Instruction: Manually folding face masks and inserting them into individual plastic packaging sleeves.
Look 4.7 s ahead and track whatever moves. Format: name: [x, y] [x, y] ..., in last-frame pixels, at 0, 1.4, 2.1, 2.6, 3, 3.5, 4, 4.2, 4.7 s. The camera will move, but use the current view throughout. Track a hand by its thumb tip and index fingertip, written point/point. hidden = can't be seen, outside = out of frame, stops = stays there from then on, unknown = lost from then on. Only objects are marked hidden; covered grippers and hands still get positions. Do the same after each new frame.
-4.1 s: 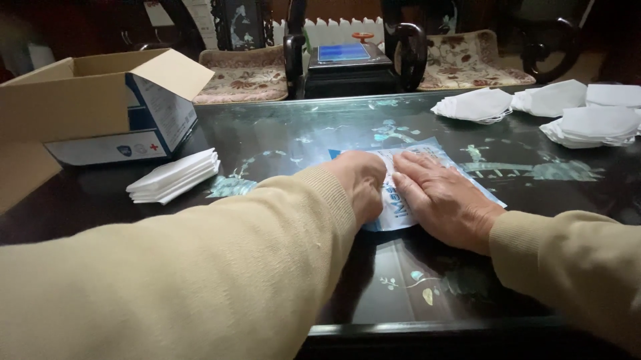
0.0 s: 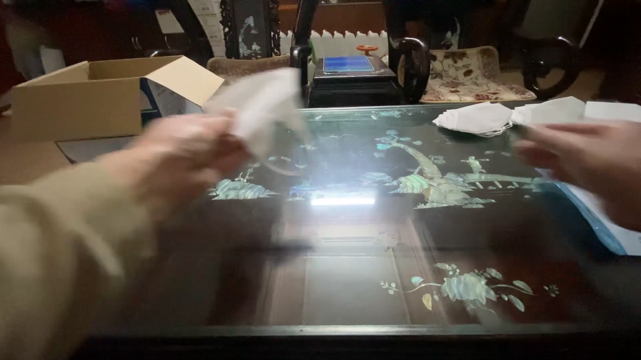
blue and white plastic mask sleeve: [606, 213] [606, 213] [606, 213] [510, 189] [417, 182] [420, 203] [420, 203] [419, 204] [414, 209]
white folded face mask: [262, 108] [361, 170] [361, 181] [360, 178] [373, 184] [376, 199] hidden hidden hidden
left hand: [232, 120]/[230, 119] [336, 163]/[356, 170] [353, 176]/[355, 174] [351, 172]/[354, 169] [368, 175]/[356, 180] [376, 161]/[377, 183] [416, 181]/[405, 190] [399, 203]/[392, 199] [376, 182]/[345, 185]
right hand: [541, 149]/[535, 158] [379, 172]/[376, 174] [561, 198]/[593, 184] [479, 188]/[488, 204] [423, 158]/[417, 160] [393, 170]/[394, 179] [416, 175]/[423, 155] [415, 179]/[418, 159] [404, 194]/[402, 175]

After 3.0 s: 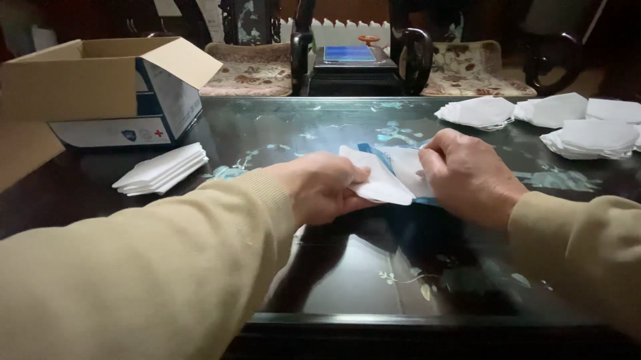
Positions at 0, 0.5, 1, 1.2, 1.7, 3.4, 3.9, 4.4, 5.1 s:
blue and white plastic mask sleeve: [421, 176] [424, 197] [422, 198] [421, 198] [416, 204] hidden hidden [626, 214] hidden
white folded face mask: [375, 177] [377, 192] hidden hidden hidden hidden hidden hidden hidden
white folded face mask: [159, 164] [159, 164] [159, 164] [159, 164] [159, 164] [161, 165] [159, 112] [331, 150] [361, 151]
left hand: [370, 168]/[357, 173] [380, 153]/[379, 176] [419, 175]/[406, 184] [400, 197]/[392, 193] [377, 175]/[345, 177] [162, 177]/[117, 159] [146, 131]/[137, 123] [313, 152]/[307, 153] [350, 155]/[351, 163]
right hand: [427, 151]/[420, 153] [397, 163]/[396, 172] [419, 169]/[426, 149] [418, 173]/[421, 153] [406, 188]/[404, 169] unknown

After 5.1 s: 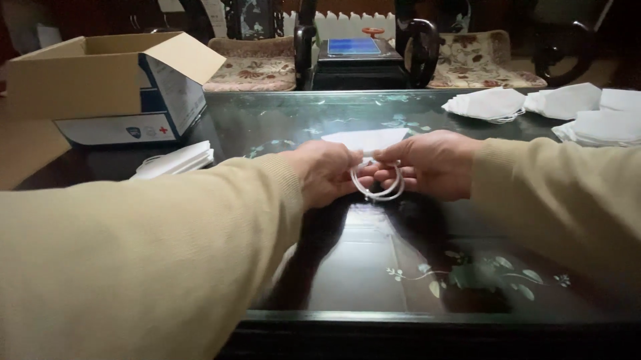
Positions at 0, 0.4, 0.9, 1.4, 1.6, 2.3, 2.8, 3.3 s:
blue and white plastic mask sleeve: hidden hidden hidden hidden hidden [611, 189] [432, 180] [448, 175]
white folded face mask: [367, 142] [365, 133] [372, 157] [368, 163] [369, 164] [368, 164] [386, 148] [396, 167]
left hand: [355, 147]/[355, 155] [361, 161]/[363, 163] [363, 160]/[367, 154] [364, 141]/[365, 158] [361, 155]/[358, 159] [359, 161]/[361, 160] [373, 146]/[382, 139] [399, 156]/[394, 156]
right hand: [365, 159]/[372, 161] [375, 162]/[375, 159] [388, 155]/[381, 156] [383, 164]/[391, 154] [454, 147]/[459, 143] [592, 189]/[598, 201] [436, 151]/[433, 160] [415, 153]/[415, 165]

